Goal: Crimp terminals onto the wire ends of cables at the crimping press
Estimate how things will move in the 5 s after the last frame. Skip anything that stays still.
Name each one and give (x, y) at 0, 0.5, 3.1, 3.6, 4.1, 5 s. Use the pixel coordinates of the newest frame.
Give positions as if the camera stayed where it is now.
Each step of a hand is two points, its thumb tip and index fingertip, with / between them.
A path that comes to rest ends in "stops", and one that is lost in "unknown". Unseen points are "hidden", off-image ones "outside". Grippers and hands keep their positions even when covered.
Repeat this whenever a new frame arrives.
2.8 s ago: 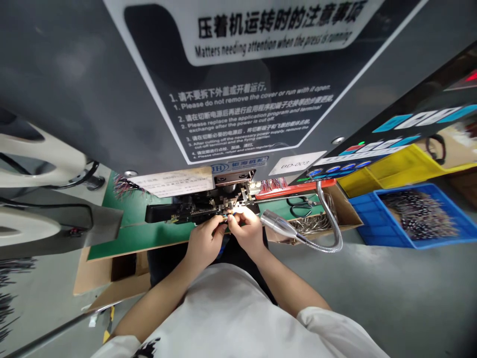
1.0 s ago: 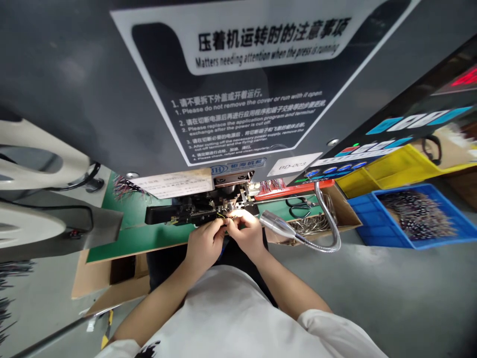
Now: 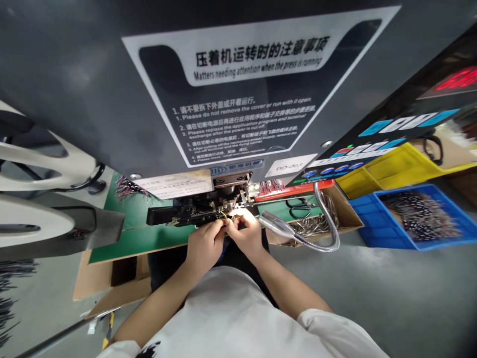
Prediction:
left hand: (223, 228)/(226, 226) (222, 228)/(225, 227) (152, 237)/(156, 232) unknown

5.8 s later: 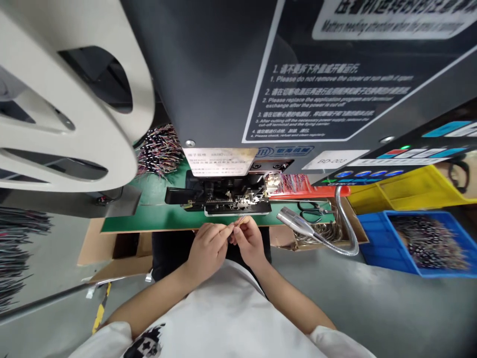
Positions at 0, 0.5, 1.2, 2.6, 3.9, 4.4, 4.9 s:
short black multi-wire cable: (232, 230) (230, 230) (236, 228) (239, 217) stops
left hand: (225, 236)/(236, 229) (236, 233)/(238, 233) (238, 231)/(239, 233) (247, 218)/(247, 222) (245, 217)/(246, 219) stops
right hand: (235, 228)/(238, 229) (236, 226)/(240, 230) (241, 224)/(244, 229) (244, 211)/(242, 208) (246, 209)/(240, 208) (245, 211)/(245, 213) (245, 212)/(242, 211)

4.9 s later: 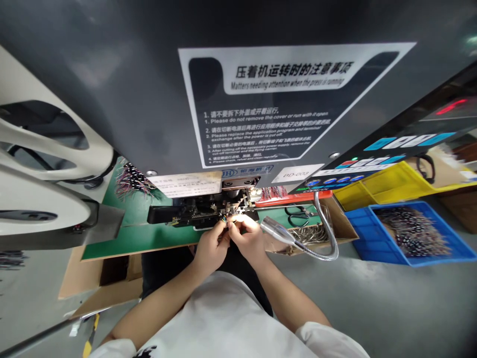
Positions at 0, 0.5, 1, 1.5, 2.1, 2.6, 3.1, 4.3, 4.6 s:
right hand: (231, 223)/(228, 222) (232, 221)/(229, 220) (231, 223)/(238, 233) (231, 223)/(228, 221) (230, 223)/(230, 222) (231, 223)/(227, 220) (231, 223)/(232, 225) stops

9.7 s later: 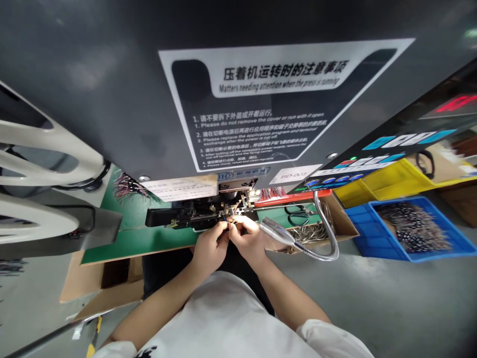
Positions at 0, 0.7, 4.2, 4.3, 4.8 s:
short black multi-wire cable: hidden hidden hidden (132, 223) (190, 255)
right hand: (232, 224)/(227, 222) (232, 227)/(228, 226) (241, 262)/(240, 261) (223, 266)/(221, 267) (191, 253)/(192, 253)

